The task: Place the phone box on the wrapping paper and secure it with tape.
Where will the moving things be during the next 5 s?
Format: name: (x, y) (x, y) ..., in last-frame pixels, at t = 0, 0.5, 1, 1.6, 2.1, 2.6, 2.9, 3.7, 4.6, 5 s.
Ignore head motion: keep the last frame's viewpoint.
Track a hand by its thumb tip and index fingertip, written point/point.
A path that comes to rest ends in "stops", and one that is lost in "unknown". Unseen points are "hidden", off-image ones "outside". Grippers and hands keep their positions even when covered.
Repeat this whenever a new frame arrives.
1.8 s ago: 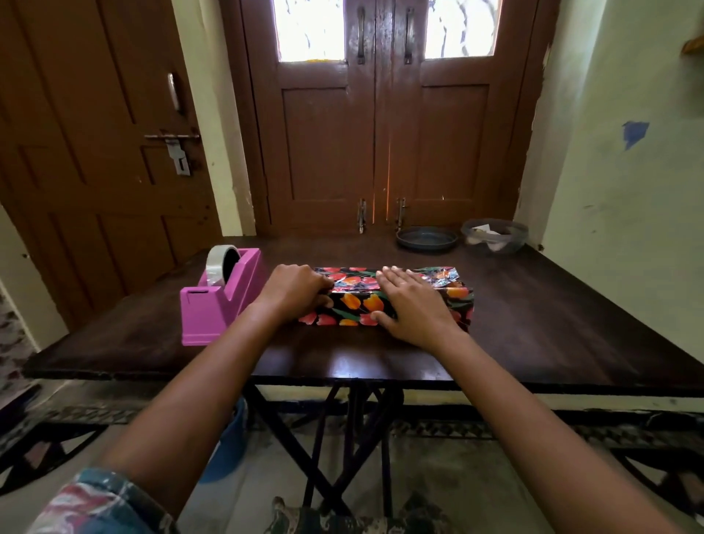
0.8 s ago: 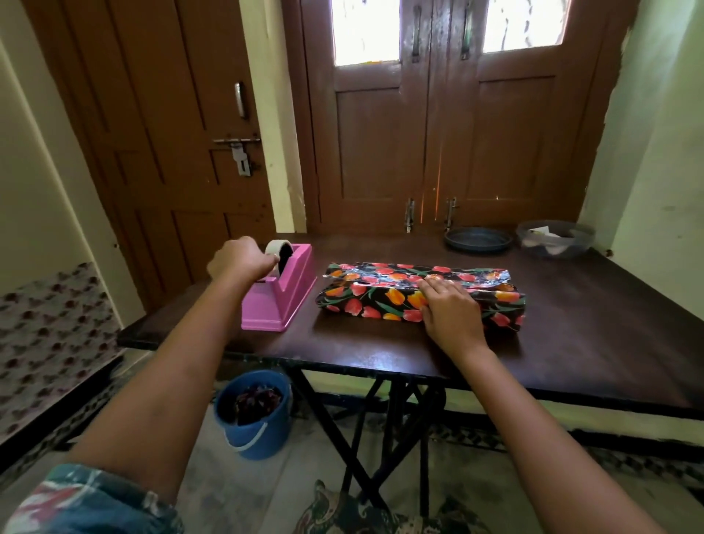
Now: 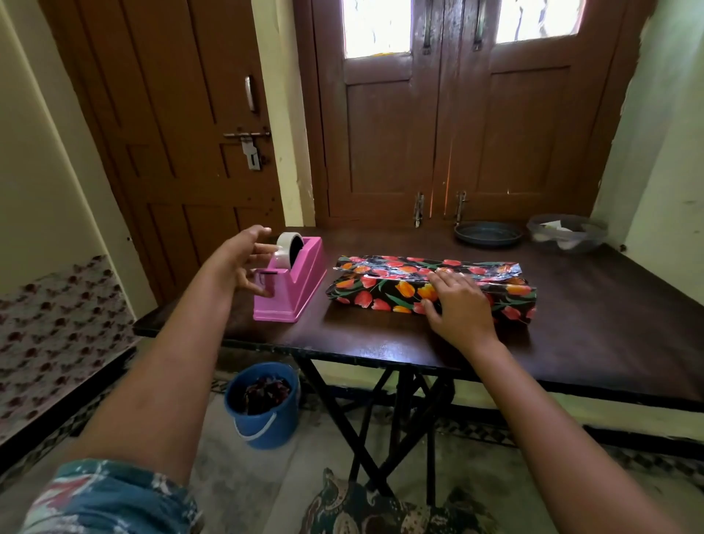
piece of clear tape: hidden hidden hidden (415, 245) (424, 273) hidden hidden hidden hidden hidden
left hand: (272, 232)/(281, 254) (268, 284)/(268, 287) (257, 295)/(255, 307) (414, 248)/(413, 257) (416, 269)/(410, 274) (423, 274)/(393, 273) (416, 271)/(389, 286) (423, 285)/(420, 265) (370, 276)/(374, 272) (322, 251)/(325, 245)
right hand: (425, 298)/(432, 271) (422, 299)/(431, 270) (424, 300)/(431, 269) (418, 302)/(436, 262) (424, 305)/(432, 276) (426, 304)/(432, 276) (426, 303)/(432, 275) (433, 307)/(434, 280) (397, 282)/(412, 237) (377, 301)/(379, 263)

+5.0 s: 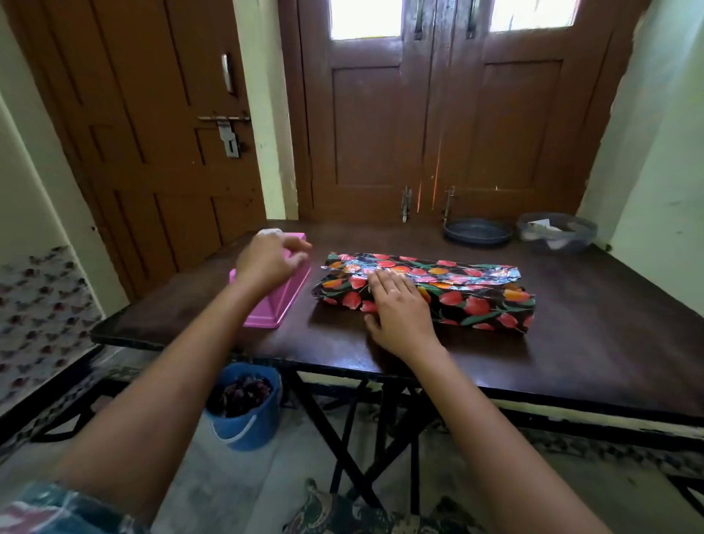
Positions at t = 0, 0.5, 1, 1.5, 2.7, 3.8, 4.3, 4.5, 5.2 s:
left hand: (306, 251)/(310, 243) (263, 252)/(254, 268) (252, 251)/(259, 268) (247, 252)/(251, 259) (252, 285)/(250, 293) (388, 269)/(381, 273) (383, 277)/(343, 273) (380, 272)/(343, 279) (352, 267)/(368, 271)
right hand: (366, 306)/(369, 264) (367, 304)/(369, 262) (364, 305)/(369, 262) (366, 305)/(370, 263) (358, 298)/(371, 258) (404, 295)/(400, 276) stops

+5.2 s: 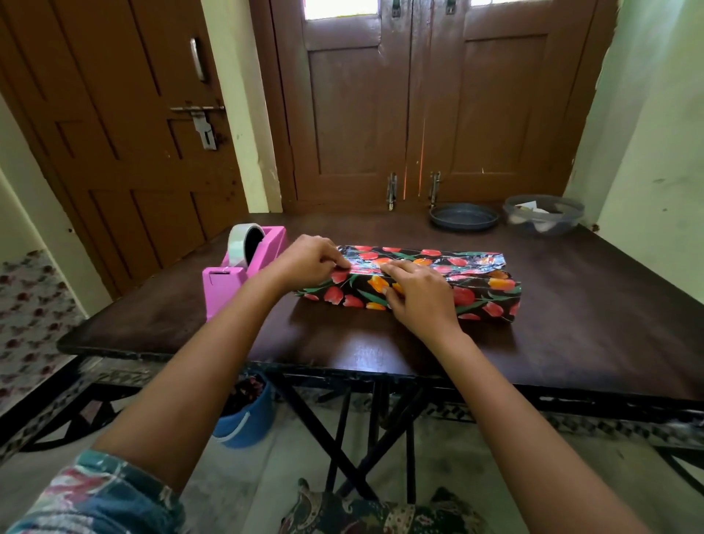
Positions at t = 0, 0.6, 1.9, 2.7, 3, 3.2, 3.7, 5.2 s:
left hand: (331, 262)/(349, 264) (354, 265)/(365, 256) (246, 232)/(232, 241) (231, 243)/(236, 257) (226, 250)/(227, 254) (222, 262)/(224, 274) (225, 276)/(222, 286) (424, 240)/(418, 226)
right hand: (386, 285)/(383, 264) (388, 282)/(385, 250) (439, 304)/(438, 272) (439, 302)/(440, 269) (439, 302)/(440, 269) (440, 303)/(440, 270) (442, 303)/(441, 270) (437, 293)/(442, 258)

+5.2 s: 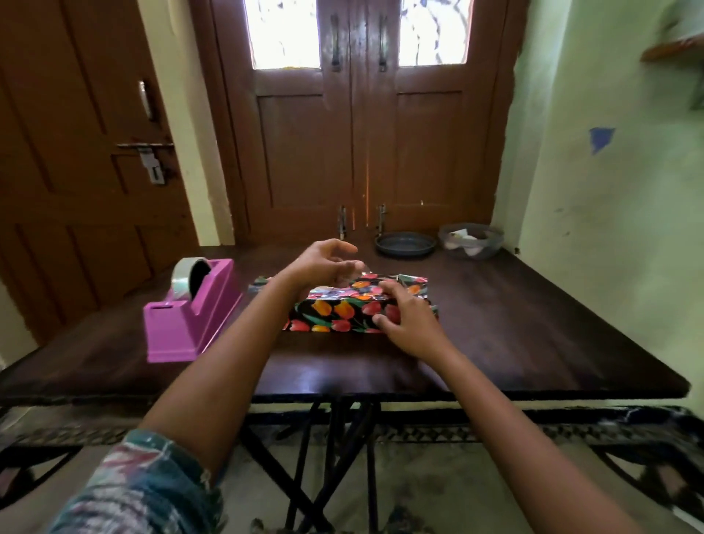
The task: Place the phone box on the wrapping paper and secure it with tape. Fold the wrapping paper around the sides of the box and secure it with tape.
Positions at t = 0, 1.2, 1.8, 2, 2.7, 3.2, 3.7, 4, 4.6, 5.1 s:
box wrapped in tulip-print paper: (345, 304) (344, 303) (342, 304) (342, 303) (337, 313) (334, 329) (339, 248) (336, 249) stops
piece of clear tape: (366, 272) (381, 292) (376, 292) (376, 291) hidden hidden hidden hidden hidden hidden
left hand: (361, 267)/(356, 254) (377, 295)/(348, 287) (371, 289)/(350, 290) (366, 290)/(357, 287) (319, 286)/(299, 281) (343, 290)/(337, 299) (312, 246)/(311, 217) (320, 215)/(304, 189) (335, 209)/(321, 151) (334, 213)/(321, 154)
right hand: (374, 314)/(378, 283) (401, 315)/(394, 289) (404, 317)/(395, 287) (403, 316)/(395, 288) (406, 297)/(401, 272) (358, 296)/(383, 292) (341, 229)/(370, 192) (332, 212)/(369, 191) (355, 158)/(404, 117) (342, 141)/(348, 162)

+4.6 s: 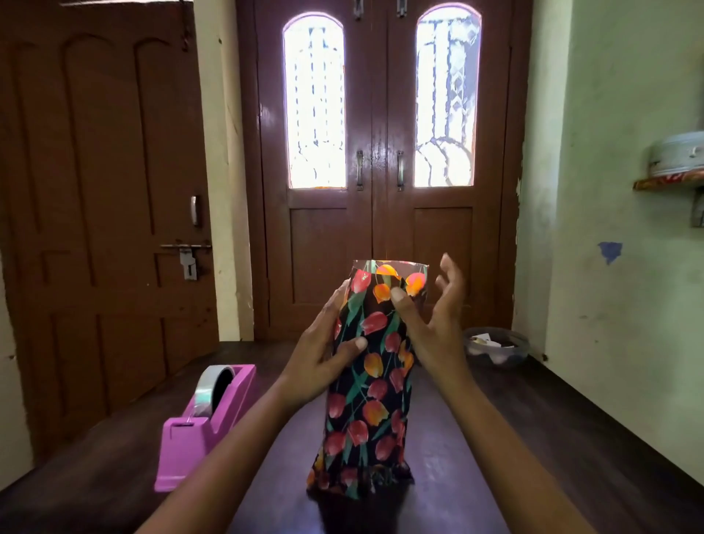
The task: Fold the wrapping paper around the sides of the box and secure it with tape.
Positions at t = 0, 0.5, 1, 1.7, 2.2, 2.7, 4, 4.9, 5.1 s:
box wrapped in tulip-print paper: (370, 377) (369, 381) (375, 395) (365, 404) stops
left hand: (369, 335)/(356, 278) (368, 338)/(356, 281) (374, 355)/(387, 314) (346, 320)/(364, 336) (366, 341)/(372, 328) (364, 349)/(373, 336) (367, 349)/(375, 336) (365, 343)/(367, 336) (371, 344)/(377, 339)
right hand: (391, 293)/(432, 252) (379, 275)/(383, 292) (397, 315)/(416, 316) (381, 361)/(382, 350) (381, 335)/(388, 318) (363, 356)/(351, 298) (380, 349)/(371, 330) (375, 350)/(370, 334) (378, 350)/(371, 324)

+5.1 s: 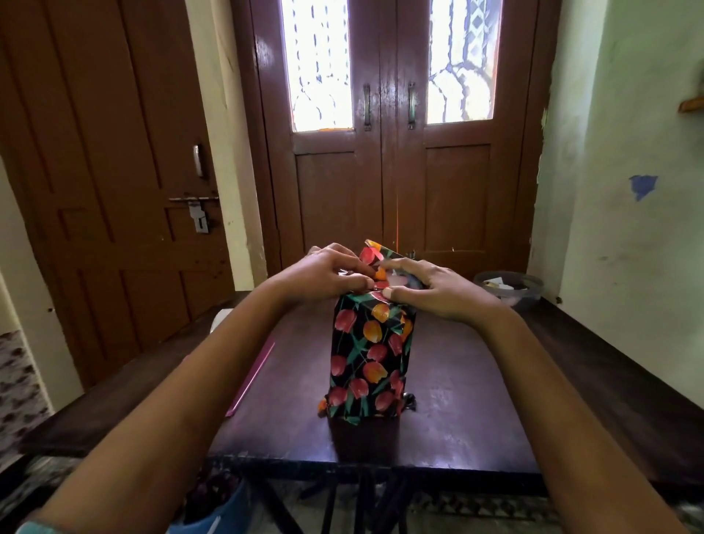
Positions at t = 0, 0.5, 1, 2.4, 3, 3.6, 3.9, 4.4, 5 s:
piece of clear tape: hidden hidden hidden hidden hidden (350, 251) (385, 270) (388, 280) hidden
left hand: (375, 282)/(381, 278) (352, 275)/(355, 262) (199, 355)/(180, 367) (205, 364)/(205, 374) (205, 366)/(196, 378) (342, 253)/(343, 266) (384, 264)/(371, 276) (386, 277)/(371, 281) (373, 278)/(331, 278)
right hand: (381, 287)/(375, 263) (375, 288)/(374, 270) (371, 288)/(371, 271) (371, 285)/(373, 270) (376, 285)/(377, 269) (375, 292)/(377, 273) (373, 289)/(379, 269) (368, 292)/(378, 270) (365, 292)/(372, 272)

